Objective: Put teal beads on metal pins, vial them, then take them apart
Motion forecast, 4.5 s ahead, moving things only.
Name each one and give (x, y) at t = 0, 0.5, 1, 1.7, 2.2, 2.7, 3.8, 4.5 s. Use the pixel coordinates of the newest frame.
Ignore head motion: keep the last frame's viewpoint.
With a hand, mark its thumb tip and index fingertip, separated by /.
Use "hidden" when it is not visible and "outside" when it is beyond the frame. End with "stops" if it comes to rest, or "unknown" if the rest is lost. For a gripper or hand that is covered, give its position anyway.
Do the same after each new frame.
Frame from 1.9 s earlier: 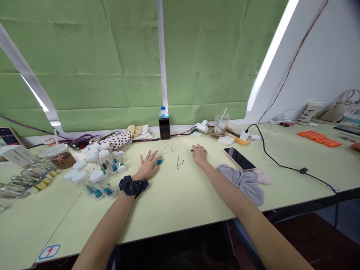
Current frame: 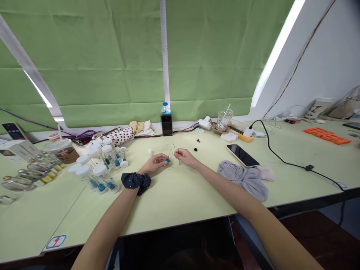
small metal hex key: hidden hidden (176, 146) (178, 148) (173, 159) (174, 168) (172, 168) (170, 169)
right hand: (174, 154)/(176, 156) (174, 151)/(173, 154) (179, 145)/(177, 143) (182, 150)/(179, 149) (178, 161)/(176, 162) (178, 169)/(176, 170) (177, 169)/(174, 170) (173, 171)/(168, 170)

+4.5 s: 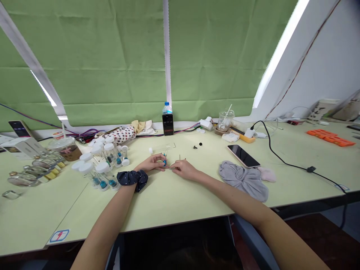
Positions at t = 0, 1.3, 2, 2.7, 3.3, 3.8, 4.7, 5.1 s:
straight metal pin: (166, 154) hidden hidden (168, 156) (168, 156) (168, 155) (172, 155) (174, 156)
small metal hex key: (170, 168) hidden (169, 162) (171, 163) hidden hidden (176, 161) hidden
left hand: (164, 165)/(166, 161) (164, 165)/(166, 161) (166, 167)/(167, 164) (166, 166)/(166, 162) (169, 166)/(166, 162) (170, 166)/(165, 162) (175, 166)/(169, 163) (175, 167)/(170, 163)
right hand: (174, 170)/(169, 169) (174, 169)/(168, 170) (174, 164)/(169, 163) (173, 163)/(168, 163) (173, 163)/(169, 163) (174, 162)/(174, 164) (177, 160)/(177, 163) (177, 161)/(176, 165)

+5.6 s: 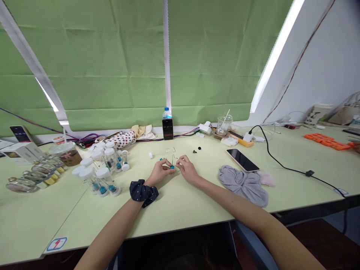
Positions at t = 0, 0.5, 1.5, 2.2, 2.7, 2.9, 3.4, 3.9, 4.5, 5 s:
teal bead: (172, 167) (173, 167) (173, 167) (171, 166) (173, 168) (173, 168) (172, 168) (171, 166) (171, 166) (166, 161)
left hand: (176, 170)/(170, 166) (177, 171)/(171, 167) (176, 171)/(171, 168) (175, 170)/(169, 166) (176, 172)/(171, 168) (176, 171)/(171, 168) (176, 171)/(171, 168) (175, 170)/(171, 166) (175, 170)/(172, 167) (167, 161)/(167, 158)
right hand: (178, 164)/(177, 166) (178, 164)/(178, 169) (178, 166)/(177, 169) (177, 166)/(177, 167) (179, 165)/(178, 168) (178, 165)/(178, 169) (176, 166)/(176, 170) (178, 165)/(175, 167) (176, 166)/(174, 169) (175, 173)/(176, 173)

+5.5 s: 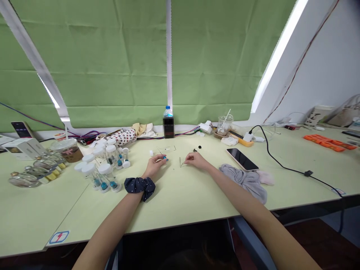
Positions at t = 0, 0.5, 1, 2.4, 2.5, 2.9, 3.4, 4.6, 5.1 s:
small black stopper: (195, 150) (195, 150) (194, 151) (172, 160) stops
right hand: (183, 162)/(186, 162) (189, 158)/(189, 160) (194, 152)/(192, 153) (175, 160)/(173, 158) (174, 160)/(173, 158) (174, 157)/(175, 164) (175, 154)/(176, 167) (172, 161)/(171, 163) (174, 158)/(173, 160)

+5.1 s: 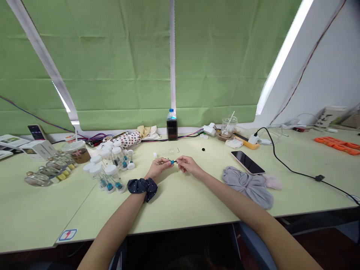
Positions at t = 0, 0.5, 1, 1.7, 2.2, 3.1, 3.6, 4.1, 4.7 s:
right hand: (177, 160)/(177, 162) (177, 162)/(174, 160) (177, 163)/(173, 161) (176, 164)/(176, 168) (176, 164)/(174, 161) (175, 167)/(172, 165) stops

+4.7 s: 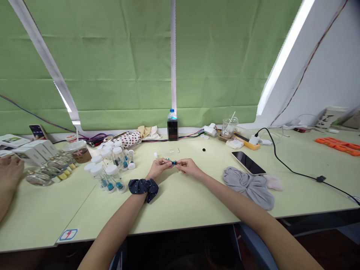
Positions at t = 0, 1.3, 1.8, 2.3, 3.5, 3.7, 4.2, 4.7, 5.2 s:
teal bead: (173, 163) (166, 159) (166, 159) (169, 164) (182, 155) (184, 149) (179, 154) (175, 161) (164, 156)
straight metal pin: hidden hidden hidden hidden (187, 152) (189, 149) (186, 154) (180, 160) (169, 152)
small black stopper: (175, 163) (168, 160) (168, 159) (171, 164) (179, 155) (181, 149) (177, 154) (172, 161) (162, 157)
clear vial with white cap: (163, 153) (163, 153) (163, 153) (163, 153) (164, 156) (167, 153) (172, 156) (177, 160) (169, 151)
left hand: (171, 164)/(170, 164) (165, 157)/(163, 158) (165, 157)/(164, 158) (170, 160)/(171, 160) (159, 160)/(158, 157) (162, 159)/(161, 156) (167, 160)/(167, 156) (173, 163)/(173, 159) (165, 157)/(164, 154)
right hand: (175, 167)/(175, 166) (189, 164)/(189, 165) (192, 172)/(192, 171) (185, 160)/(185, 159) (193, 147)/(193, 152) (196, 146)/(197, 151) (190, 151)/(194, 155) (186, 160)/(187, 160) (191, 154)/(191, 155)

